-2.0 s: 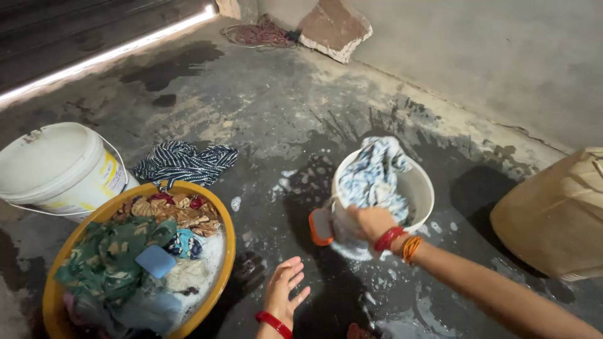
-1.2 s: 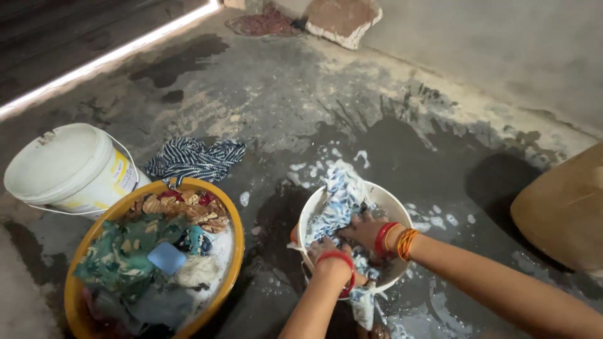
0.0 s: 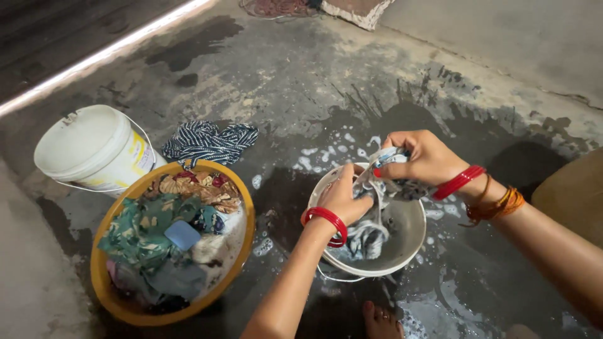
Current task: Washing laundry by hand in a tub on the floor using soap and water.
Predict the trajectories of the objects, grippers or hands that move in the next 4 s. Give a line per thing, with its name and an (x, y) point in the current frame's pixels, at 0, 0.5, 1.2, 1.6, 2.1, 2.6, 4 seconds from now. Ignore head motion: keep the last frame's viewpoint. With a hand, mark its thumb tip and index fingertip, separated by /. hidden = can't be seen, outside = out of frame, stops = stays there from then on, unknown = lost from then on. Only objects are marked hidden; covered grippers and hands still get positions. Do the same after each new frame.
blue and white patterned garment: (375, 202) (365, 209) (345, 207) (349, 220) (370, 196) (402, 142) (353, 231)
left hand: (369, 197)/(361, 172) (373, 194)/(358, 169) (353, 260)/(348, 242) (366, 249)/(353, 246) (377, 190)/(366, 177) (409, 134)/(404, 134) (343, 230)/(342, 226)
right hand: (382, 176)/(381, 166) (375, 191)/(364, 165) (369, 210)/(357, 184) (367, 227)/(358, 218) (379, 164)/(370, 159) (378, 230)/(372, 192) (369, 232)/(363, 225)

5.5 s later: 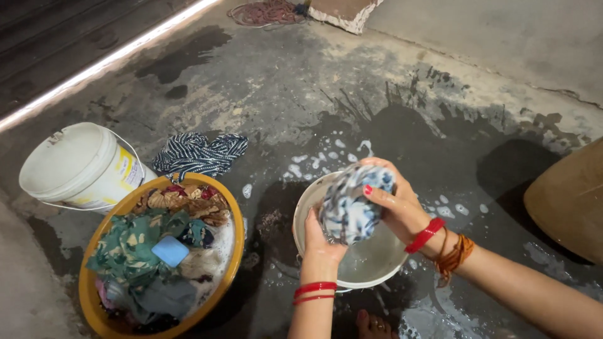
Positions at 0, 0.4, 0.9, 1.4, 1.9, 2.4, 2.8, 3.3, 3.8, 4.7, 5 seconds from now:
blue and white patterned garment: (354, 202) (357, 220) (359, 220) (360, 215) (361, 222) (355, 226) (310, 185) (300, 175) (237, 159) (154, 121) (151, 140)
left hand: (317, 205)/(340, 194) (315, 205)/(348, 198) (315, 195)/(349, 189) (324, 184)/(336, 189) (342, 197)/(344, 198) (331, 199)/(337, 206) (273, 197)/(248, 178) (224, 185)/(221, 172) (141, 121)/(138, 115) (35, 167)/(30, 169) (74, 202)/(71, 190)
right hand: (369, 192)/(361, 169) (373, 183)/(349, 194) (358, 197)/(346, 183) (363, 185)/(352, 187) (343, 188)/(333, 198) (337, 194)/(327, 205) (319, 180)/(313, 157) (293, 170)/(291, 137) (291, 203)/(277, 169) (140, 123)/(142, 95) (157, 150)/(145, 124)

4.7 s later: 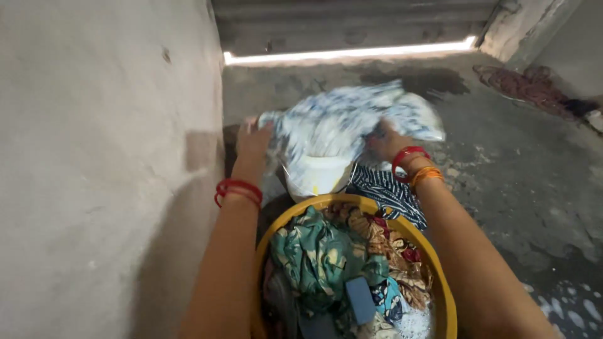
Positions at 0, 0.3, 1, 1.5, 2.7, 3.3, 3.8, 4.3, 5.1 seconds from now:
blue and white patterned garment: (339, 118) (323, 131) (303, 129) stops
blue soap bar: (360, 299) (360, 299) (360, 299) (360, 299) (360, 299) (358, 302) (346, 278) hidden hidden
cream camisole: (379, 330) (379, 330) (379, 330) (379, 330) (379, 330) (379, 330) (369, 323) (399, 297) (383, 313)
green patterned garment: (316, 259) (316, 259) (316, 259) (316, 259) (316, 259) (316, 259) (321, 248) (327, 243) (320, 257)
left hand: (271, 123)/(263, 120) (265, 167)/(269, 154) outside outside (351, 297)/(352, 290) (356, 292)/(366, 283) (342, 295)/(347, 268) (360, 279)/(355, 268) (348, 282)/(347, 280)
right hand: (374, 135)/(392, 108) (370, 171)/(375, 136) outside outside outside outside (374, 312)/(370, 301) (548, 269)/(567, 271) (392, 322)/(399, 300)

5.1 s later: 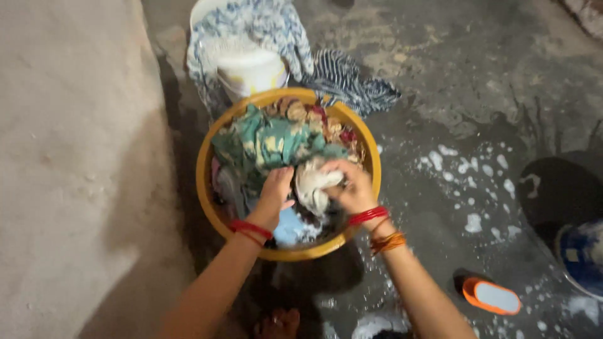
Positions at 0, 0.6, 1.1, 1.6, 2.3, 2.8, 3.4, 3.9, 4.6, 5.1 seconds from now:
cream camisole: (316, 186) (269, 151) (267, 159) (291, 117) (422, 213) (482, 236) (467, 245) (441, 217) (413, 233) (414, 228)
left hand: (288, 169)/(291, 170) (245, 136)/(265, 123) (243, 141)/(265, 129) (272, 110)/(292, 102) (386, 205)/(376, 205) (437, 241)/(440, 230) (456, 260)/(458, 255) (418, 206)/(424, 180) (406, 230)/(399, 206) (400, 241)/(394, 217)
right hand: (321, 190)/(324, 170) (306, 202)/(293, 186) (312, 157)/(315, 120) (289, 108)/(299, 96) (459, 192)/(460, 178) (456, 265)/(456, 254) (469, 254)/(484, 244) (487, 250)/(490, 237) (400, 319)/(397, 298) outside

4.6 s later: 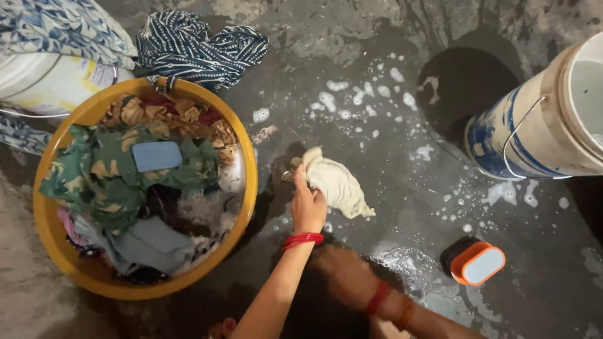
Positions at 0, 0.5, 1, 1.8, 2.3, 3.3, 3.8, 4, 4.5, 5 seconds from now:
blue soap bar: (157, 155) (157, 155) (157, 155) (157, 155) (157, 155) (157, 155) (157, 155) (157, 155) (139, 157) (197, 177)
cream camisole: (332, 184) (333, 180) (328, 176) (358, 153) (367, 105) outside (358, 136) (349, 138) stops
left hand: (318, 189)/(302, 166) (318, 200)/(304, 178) (324, 194)/(318, 182) (367, 153)/(360, 139) (366, 77)/(370, 74) outside (279, 218)/(275, 198) (276, 198)/(280, 193) (182, 182)/(163, 153) (210, 196)/(189, 157)
right hand: (337, 280)/(328, 262) (376, 298)/(384, 292) unknown

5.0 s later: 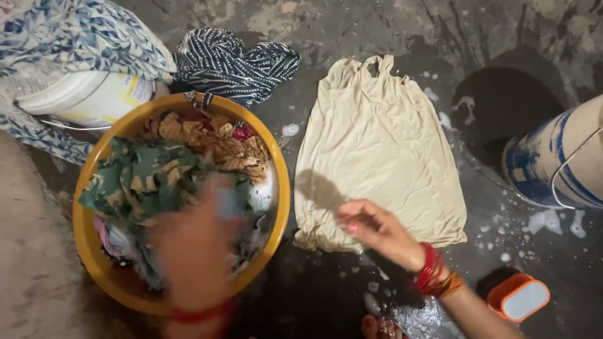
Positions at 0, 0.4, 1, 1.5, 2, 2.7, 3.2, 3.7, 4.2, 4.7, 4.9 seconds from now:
blue soap bar: (227, 202) (406, 228) (370, 236) (363, 242) (367, 243) (403, 179) (329, 175) (335, 137) (399, 179) (400, 223) hidden
cream camisole: (377, 160) (373, 164) (385, 157) (384, 166) (383, 167) (377, 166) (382, 167) (389, 168) (376, 169) (374, 158) (374, 161)
left hand: (237, 220)/(221, 182) (326, 245)/(323, 230) (322, 265)/(323, 255) (316, 274)/(316, 260) (319, 268)/(316, 262) (315, 273)/(308, 270) (313, 284)/(313, 275) (309, 298)/(305, 280) (314, 284)/(314, 280) (318, 270)/(314, 263) (319, 284)/(322, 255)
right hand: (350, 230)/(340, 210) (399, 232)/(405, 210) (364, 251)/(342, 227) (403, 227)/(398, 210) (380, 255)/(366, 237) (396, 192)/(394, 172) (319, 189)/(313, 165) (328, 148)/(325, 127) (394, 181)/(396, 160) (397, 230)/(391, 203) (420, 206)/(440, 188)

